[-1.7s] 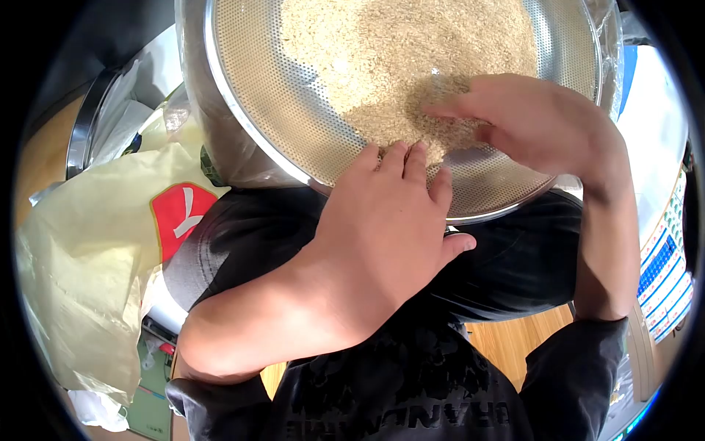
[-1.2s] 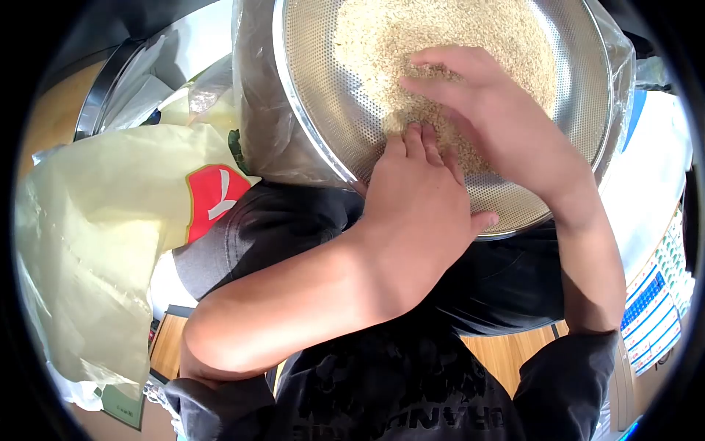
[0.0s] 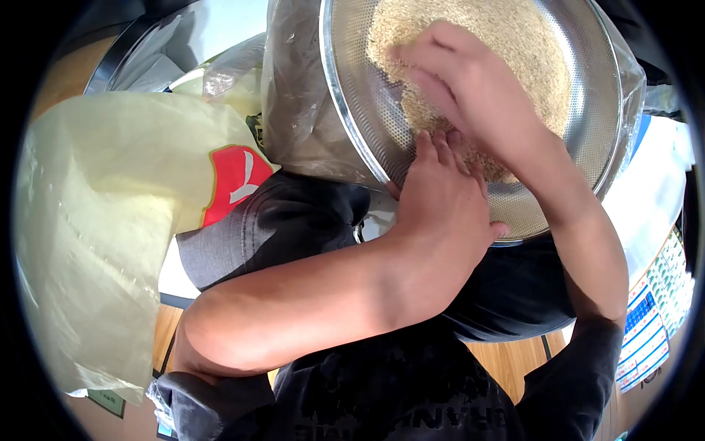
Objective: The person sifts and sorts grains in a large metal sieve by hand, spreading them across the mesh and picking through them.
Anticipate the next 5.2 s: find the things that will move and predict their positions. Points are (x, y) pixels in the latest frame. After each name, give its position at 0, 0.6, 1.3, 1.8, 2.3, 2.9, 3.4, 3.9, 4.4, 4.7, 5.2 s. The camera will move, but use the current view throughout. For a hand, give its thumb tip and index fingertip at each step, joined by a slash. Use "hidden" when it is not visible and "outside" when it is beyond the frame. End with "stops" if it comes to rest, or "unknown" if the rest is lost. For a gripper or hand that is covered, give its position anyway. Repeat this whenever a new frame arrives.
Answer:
pile of pale grains: (471, 68) (468, 72) (468, 72) (468, 72) (468, 72) (486, 66) (488, 79) (483, 78) (479, 84) stops
right hand: (407, 75)/(397, 61) (385, 42)/(377, 31) (384, 44)/(374, 33) (384, 47)/(372, 35) (384, 41)/(384, 38) (614, 122)/(602, 120) (556, 292)/(558, 283) (636, 254)/(640, 217) (510, 150)/(508, 145) stops

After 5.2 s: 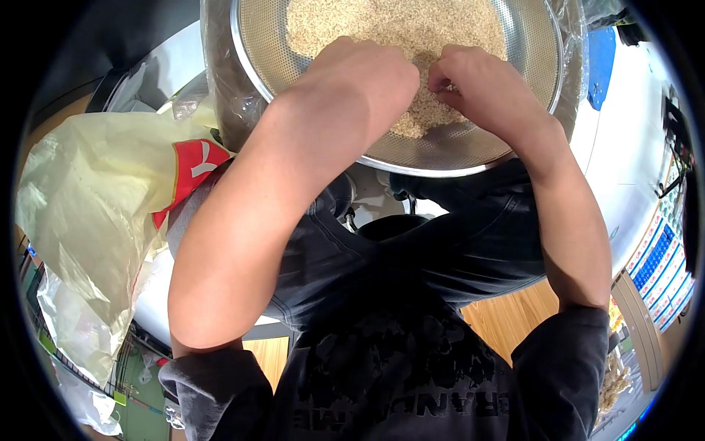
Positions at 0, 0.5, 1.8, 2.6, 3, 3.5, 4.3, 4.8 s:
pile of pale grains: (397, 40) (400, 35) (410, 31) (406, 33) (401, 35) (397, 38) stops
left hand: (378, 94)/(379, 89) (371, 95)/(382, 92) (435, 57)/(408, 52) (440, 63)/(438, 43) (451, 35)/(452, 12) (433, 38)/(444, 12) (440, 44)/(442, 0) (434, 41)/outside
right hand: (447, 86)/(443, 83) (489, 51)/(491, 47) (574, 58)/(568, 43) (527, 31)/(513, 20) (480, 13)/(477, 9) (468, 13)/(462, 9) (467, 14)/(450, 9) (466, 14)/(455, 14)

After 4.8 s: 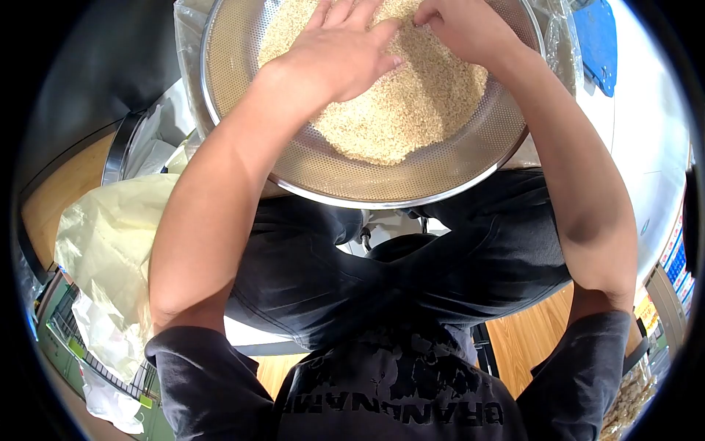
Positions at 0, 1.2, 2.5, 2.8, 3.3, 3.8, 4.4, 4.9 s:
left hand: (395, 63)/(393, 15) (386, 91)/(398, 55) (350, 98)/(361, 58) (330, 96)/(350, 57) (319, 60)/(321, 63) (279, 64)/(288, 60) (257, 124)/(258, 113) (250, 120)/(249, 113)
right hand: (434, 22)/(425, 24) (425, 43)/(412, 44) (382, 43)/(380, 41) (391, 44)/(392, 37) (607, 128)/(604, 121) (603, 175)/(604, 169) (354, 58)/(352, 54) (359, 60)/(358, 53)

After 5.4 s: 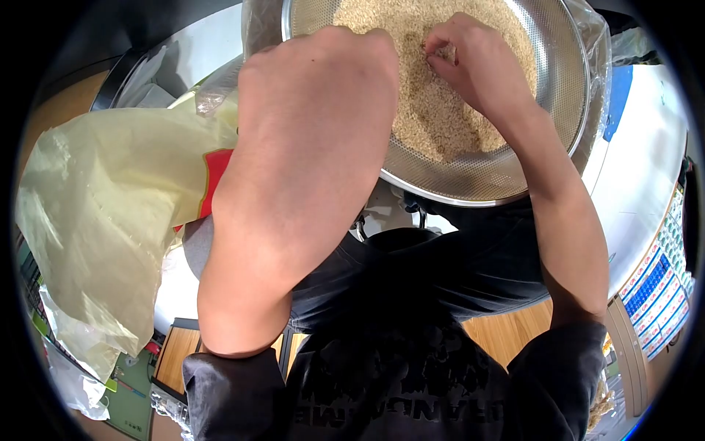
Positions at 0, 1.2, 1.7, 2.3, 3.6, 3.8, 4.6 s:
left hand: (352, 84)/(353, 76) (362, 85)/(357, 82) (370, 69)/(375, 61) (416, 53)/(410, 48) unknown
right hand: (434, 55)/(433, 47) (450, 39)/(443, 28) (455, 47)/(457, 39) (611, 128)/(602, 123) (404, 58)/(406, 47) (411, 63)/(406, 56) (430, 58)/(419, 45)

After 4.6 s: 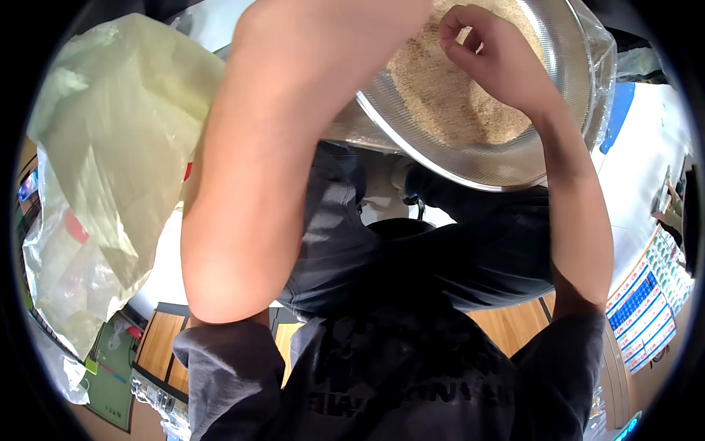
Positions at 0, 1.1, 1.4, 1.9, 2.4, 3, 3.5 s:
right hand: (457, 47)/(447, 34) (601, 109)/(603, 107) (558, 78)/(558, 63) (497, 34)/(500, 33) (494, 34)/(494, 25) (493, 32)/(493, 26) (525, 28)/(516, 37)

